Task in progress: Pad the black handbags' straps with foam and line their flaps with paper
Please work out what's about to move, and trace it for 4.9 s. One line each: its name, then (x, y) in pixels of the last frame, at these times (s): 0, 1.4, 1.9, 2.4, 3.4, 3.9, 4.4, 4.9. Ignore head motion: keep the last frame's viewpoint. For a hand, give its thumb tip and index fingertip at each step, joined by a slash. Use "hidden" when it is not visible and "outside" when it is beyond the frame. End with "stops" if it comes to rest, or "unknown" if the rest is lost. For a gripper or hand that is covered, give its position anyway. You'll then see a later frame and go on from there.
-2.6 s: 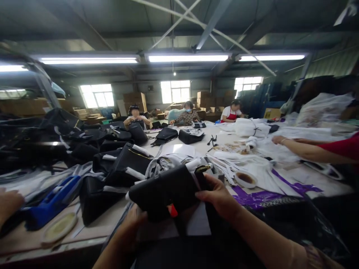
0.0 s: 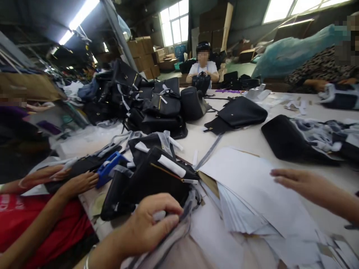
black handbag with wrapped straps: (160, 243) hidden outside outside outside outside hidden hidden

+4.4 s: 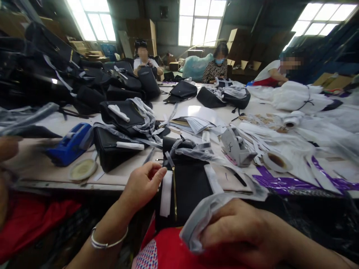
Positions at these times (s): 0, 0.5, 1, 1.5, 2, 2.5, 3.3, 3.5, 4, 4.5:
black handbag with wrapped straps: (188, 187) (193, 200) (191, 194) (190, 202) (189, 193) (188, 196) (186, 197) stops
left hand: (168, 171)/(165, 171) (197, 144)/(200, 146) (172, 144)/(176, 146) (182, 171)/(185, 174) (175, 162)/(177, 163) (178, 170)/(176, 166) (169, 159)/(168, 164) (170, 158)/(168, 164) (171, 157)/(173, 157) (172, 155)/(174, 152)
right hand: (223, 251)/(202, 260) outside (253, 200)/(246, 194) (214, 191)/(220, 200) (215, 247)/(230, 248) (219, 244)/(230, 248) (224, 221)/(228, 230) (223, 218)/(222, 222) (212, 227)/(211, 235) (221, 211)/(221, 217)

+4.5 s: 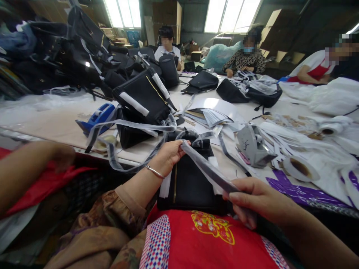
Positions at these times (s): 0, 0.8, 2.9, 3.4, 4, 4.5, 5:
black handbag with wrapped straps: (190, 179) (192, 180) hidden hidden (191, 187) (184, 192) (184, 185)
white foam sheet: hidden hidden outside outside (232, 154) (225, 170) (207, 169)
left hand: (183, 141)/(185, 139) (179, 128)/(184, 129) unknown
right hand: (227, 197)/(225, 203) (227, 195)/(222, 200) outside outside (256, 158)/(256, 160) (240, 178)/(237, 173) unknown

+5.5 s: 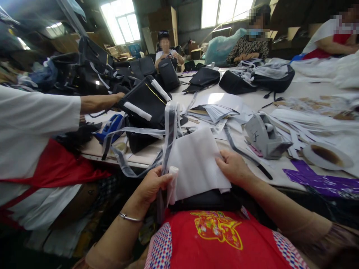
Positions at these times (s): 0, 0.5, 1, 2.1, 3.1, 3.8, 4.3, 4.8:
black handbag with wrapped straps: (196, 196) (203, 195) (203, 193) (195, 200) (217, 199) (214, 180) (211, 178) (218, 195)
white foam sheet: (197, 164) (200, 161) (197, 162) (196, 166) (221, 168) (215, 171) (214, 168) (221, 167)
left hand: (174, 175)/(174, 173) (188, 170)/(183, 169) (187, 168)/(183, 168) (169, 164)/(166, 164) (194, 166)/(189, 171) (196, 163)/(190, 165) (193, 157)/(189, 162) (186, 93)/(190, 109)
right hand: (216, 160)/(216, 163) (224, 159)/(222, 173) (256, 212)/(234, 205) (221, 181)/(232, 188) (244, 174)/(251, 162) (230, 185)/(230, 171) (213, 198)/(203, 184) (212, 172)/(206, 161)

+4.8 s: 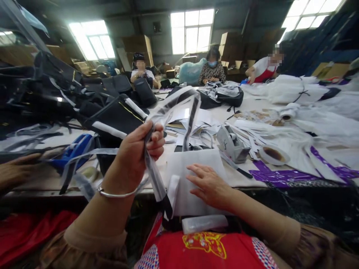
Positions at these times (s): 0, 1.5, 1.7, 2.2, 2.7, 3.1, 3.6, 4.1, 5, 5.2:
black handbag with wrapped straps: (196, 213) (200, 216) (198, 213) (203, 210) (196, 147) (192, 148) (192, 215) (194, 214) (191, 215) (190, 215)
left hand: (156, 118)/(161, 132) (188, 158)/(189, 159) (182, 159)/(184, 158) (142, 127)/(148, 143) outside (148, 53)/(150, 82) (180, 149)/(182, 154) (190, 163)/(186, 163) (181, 167)/(179, 171) (186, 168)/(184, 174)
right hand: (192, 188)/(186, 177) (190, 167)/(189, 173) (195, 162)/(188, 176) (193, 148)/(191, 141) (183, 138)/(182, 139) (188, 135)/(187, 135) (185, 154)/(183, 161) (188, 164)/(188, 169) (187, 172)/(186, 177) (186, 171)/(192, 178)

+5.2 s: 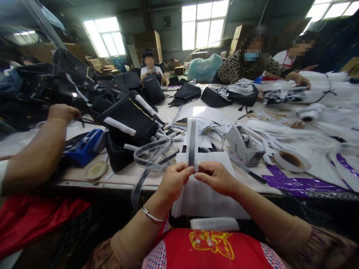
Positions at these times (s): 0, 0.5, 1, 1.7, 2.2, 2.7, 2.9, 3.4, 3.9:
black handbag with wrapped straps: (199, 218) (194, 219) (187, 224) (197, 219) (198, 216) (198, 215) (197, 215) (198, 217) (201, 218)
left hand: (196, 169)/(193, 174) (192, 166)/(187, 172) (194, 170)/(190, 176) (194, 174)/(192, 182) (191, 166)/(187, 174) (198, 178)/(196, 182) (191, 165)/(187, 173) (192, 176)/(191, 178) (184, 198)/(177, 201)
right hand: (196, 172)/(201, 179) (195, 176)/(195, 182) (191, 172)/(196, 177) (189, 177)/(194, 173) (195, 176)/(199, 184) (195, 167)/(202, 173) (195, 176)/(200, 182) (191, 164)/(199, 170) (196, 170)/(202, 176)

